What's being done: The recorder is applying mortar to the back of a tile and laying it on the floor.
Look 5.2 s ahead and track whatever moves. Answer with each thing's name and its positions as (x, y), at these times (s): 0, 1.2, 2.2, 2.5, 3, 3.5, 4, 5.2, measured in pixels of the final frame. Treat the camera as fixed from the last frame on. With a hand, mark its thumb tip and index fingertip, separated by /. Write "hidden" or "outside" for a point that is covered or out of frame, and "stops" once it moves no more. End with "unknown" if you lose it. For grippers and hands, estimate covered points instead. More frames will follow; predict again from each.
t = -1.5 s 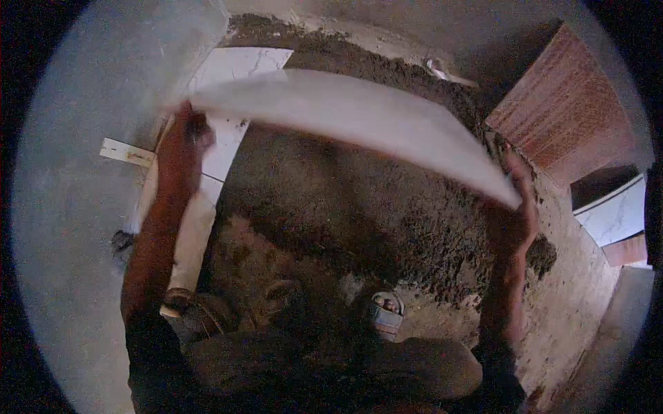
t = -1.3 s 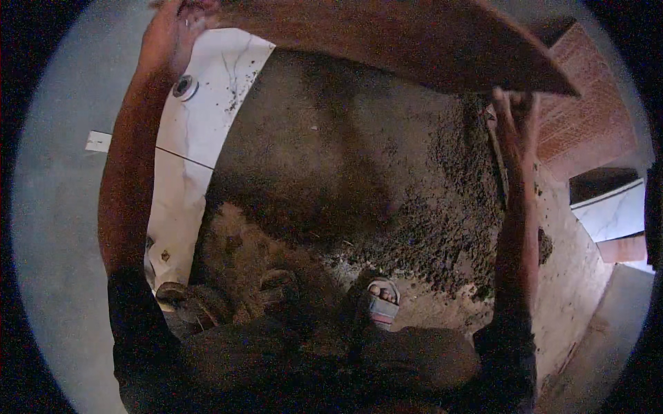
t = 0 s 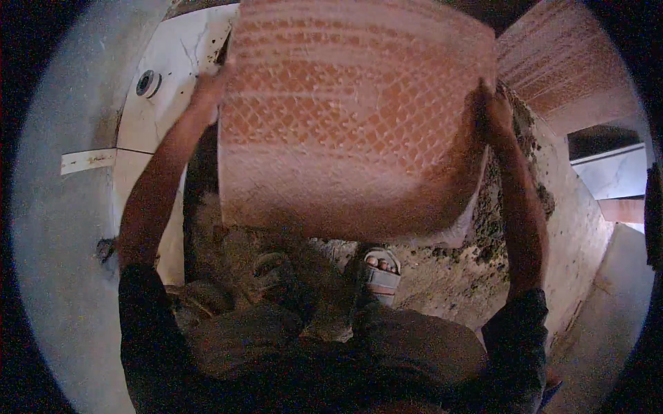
large square tile, white face and terracotta back: (352, 124) (342, 140) stops
black mortar bucket: (201, 304) (201, 304) (218, 318) (215, 312) (214, 303) (220, 309) (221, 317) (339, 68)
wooden-handled trowel: (165, 313) (165, 313) (183, 320) (197, 306) (166, 329) (211, 312) (213, 311) (389, 60)
left hand: (234, 60)/(241, 68) (109, 287)/(108, 281) (187, 372)/(180, 361) (172, 357)/(169, 347) (161, 342)/(159, 334) (181, 350)/(169, 345) (185, 364)/(172, 347) (312, 42)/(322, 12)
right hand: (475, 89)/(477, 83) (262, 236)/(249, 225) (175, 309)/(153, 294) (199, 302)/(187, 284) (164, 312)/(158, 313) (217, 306)/(205, 301) (229, 306)/(220, 298) (411, 89)/(400, 65)

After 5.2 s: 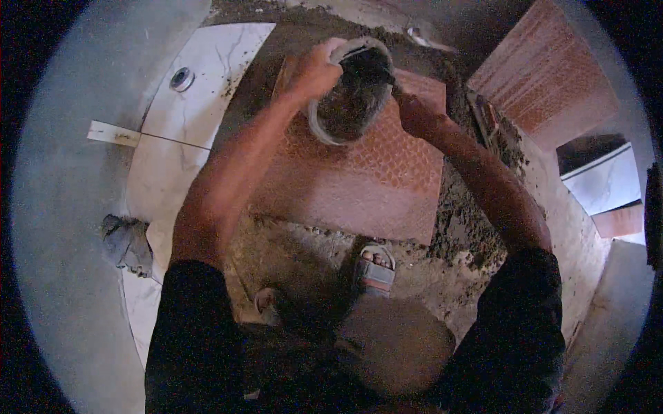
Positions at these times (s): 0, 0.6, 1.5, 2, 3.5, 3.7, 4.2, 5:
black mortar bucket: (351, 91) (341, 92) (340, 84) (332, 79) (335, 80) (335, 80) (332, 79) (328, 77)
wooden-handled trowel: (390, 83) (371, 123) (370, 104) (327, 88) (355, 87) (353, 92) (354, 78) (326, 95)
left hand: (334, 65)/(342, 43) (330, 65)/(341, 43) (349, 51)/(347, 32) (330, 38)/(334, 30) (338, 39)/(337, 29) (335, 40)/(334, 29) (327, 36)/(325, 25) (319, 34)/(318, 25)
right hand: (406, 107)/(398, 88) (382, 139)/(370, 133) (378, 122)/(374, 128) (335, 106)/(332, 96) (370, 113)/(369, 101) (369, 122)/(362, 106) (368, 94)/(368, 84) (345, 114)/(340, 95)

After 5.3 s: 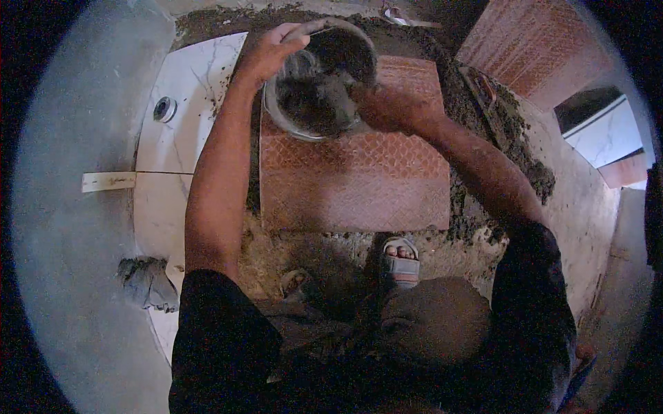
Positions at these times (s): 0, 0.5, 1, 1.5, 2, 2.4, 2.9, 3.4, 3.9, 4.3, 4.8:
black mortar bucket: (319, 79) (319, 78) (320, 77) (323, 78) (322, 80) (333, 86) (345, 90) (348, 86) (348, 87) (347, 91) (340, 87)
wooden-handled trowel: (347, 90) (332, 104) (342, 89) (363, 65) (371, 69) (375, 80) (377, 114) (414, 121) (375, 82) (368, 113) (373, 128)
left hand: (309, 37)/(303, 27) (303, 38)/(295, 26) (299, 34)/(296, 26) (311, 34)/(305, 26) (311, 37)/(306, 24) (335, 48)/(330, 33) (356, 50)/(348, 37) (361, 43)/(350, 35) (354, 50)/(343, 36) (353, 58)/(343, 45) (341, 47)/(333, 34)
right hand: (376, 108)/(363, 89) (348, 124)/(343, 110) (354, 107)/(349, 95) (378, 83)/(370, 70) (377, 82)/(369, 70) (380, 84)/(375, 83) (390, 111)/(377, 114) (432, 145)/(424, 128) (386, 96)/(384, 86) (374, 121)/(368, 115) (385, 139)/(376, 131)

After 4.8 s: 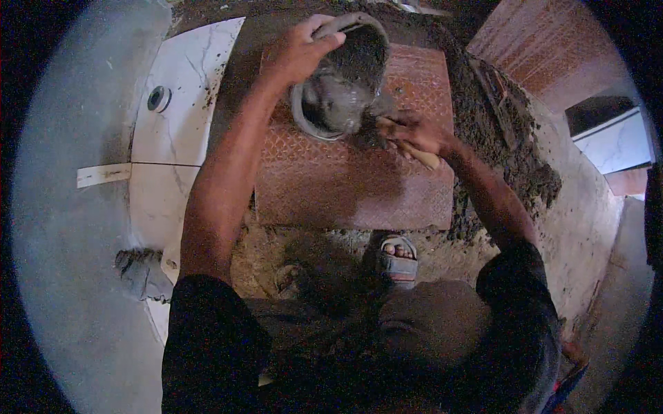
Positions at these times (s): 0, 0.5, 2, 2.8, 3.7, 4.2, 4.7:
black mortar bucket: (340, 77) (306, 61) (302, 71) (302, 68) (309, 74) (331, 77) (330, 88)
wooden-handled trowel: (375, 121) (425, 112) (465, 97) (465, 71) (464, 69) (409, 82) (362, 132)
left hand: (341, 34)/(334, 19) (273, 14)/(272, 7) (277, 19)/(274, 13) (279, 17)/(277, 10) (298, 19)/(297, 12) (341, 24)/(332, 7) (342, 38)/(338, 26)
right hand: (388, 134)/(378, 124) (428, 146)/(430, 131) (479, 119)/(477, 101) (479, 101)/(477, 82) (494, 89)/(486, 71) (428, 96)/(417, 87) (365, 130)/(361, 138)

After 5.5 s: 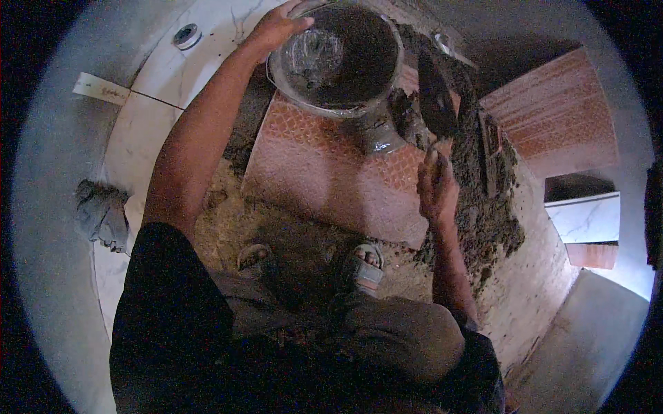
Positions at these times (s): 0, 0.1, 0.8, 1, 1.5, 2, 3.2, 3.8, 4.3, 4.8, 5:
black mortar bucket: (336, 57) (330, 52) (353, 59) (348, 60) (330, 51) (345, 64) (336, 67) (347, 76) (329, 67) (330, 71) (340, 66)
wooden-handled trowel: (440, 119) (426, 143) (374, 95) (341, 106) (410, 141) (351, 83) (361, 79) (375, 70) (356, 82) (358, 88) (325, 76)
left hand: (314, 18)/(301, 7) (307, 16)/(299, 4) (349, 17)/outside (349, 21)/outside (325, 10)/outside (340, 22)/(331, 2) (337, 12)/(327, 0) (343, 31)/(348, 8) (323, 29)/(331, 6) (304, 20)/(290, 13) (316, 20)/(306, 13)
right hand: (424, 166)/(435, 150) (420, 171)/(432, 154) (390, 114)/(392, 92) (358, 133)/(356, 126) (409, 165)/(404, 150) (350, 107)/(351, 90) (383, 117)/(373, 83) (391, 107)/(385, 89) (366, 102)/(364, 89) (350, 93)/(342, 96) (333, 79)/(319, 81)

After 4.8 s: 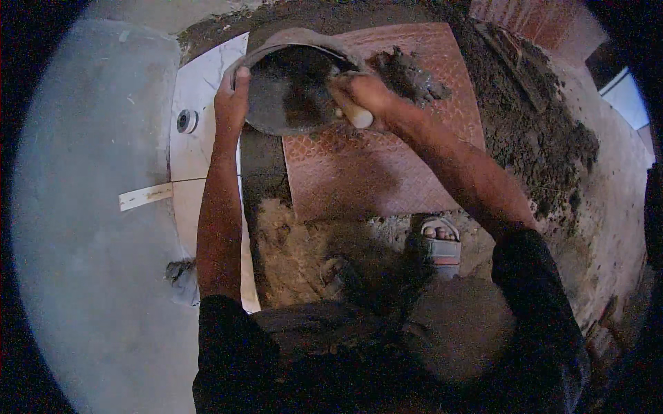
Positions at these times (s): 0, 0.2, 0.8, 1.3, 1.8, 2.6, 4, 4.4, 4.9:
black mortar bucket: (302, 83) (306, 74) (307, 68) (314, 69) (312, 64) (309, 63) (307, 64) (307, 63) (313, 65)
wooden-handled trowel: (331, 83) (293, 94) (307, 89) (344, 106) (323, 98) (320, 64) (331, 67) (337, 75) (323, 51)
left hand: (242, 65)/(234, 63) (249, 58)/(244, 55) (256, 46)/(256, 44) (269, 41)/(262, 38) (264, 34)/(260, 34) (259, 35)/(261, 34) (260, 36)/(258, 33) (257, 37)/(251, 34) (267, 37)/(255, 33)
right hand: (326, 93)/(325, 98) (300, 93)/(294, 100) (323, 99)/(317, 83) (356, 129)/(348, 106) (352, 119)/(339, 95) (343, 76)/(332, 63) (356, 75)/(340, 56) (348, 85)/(335, 70) (354, 74)/(340, 55)

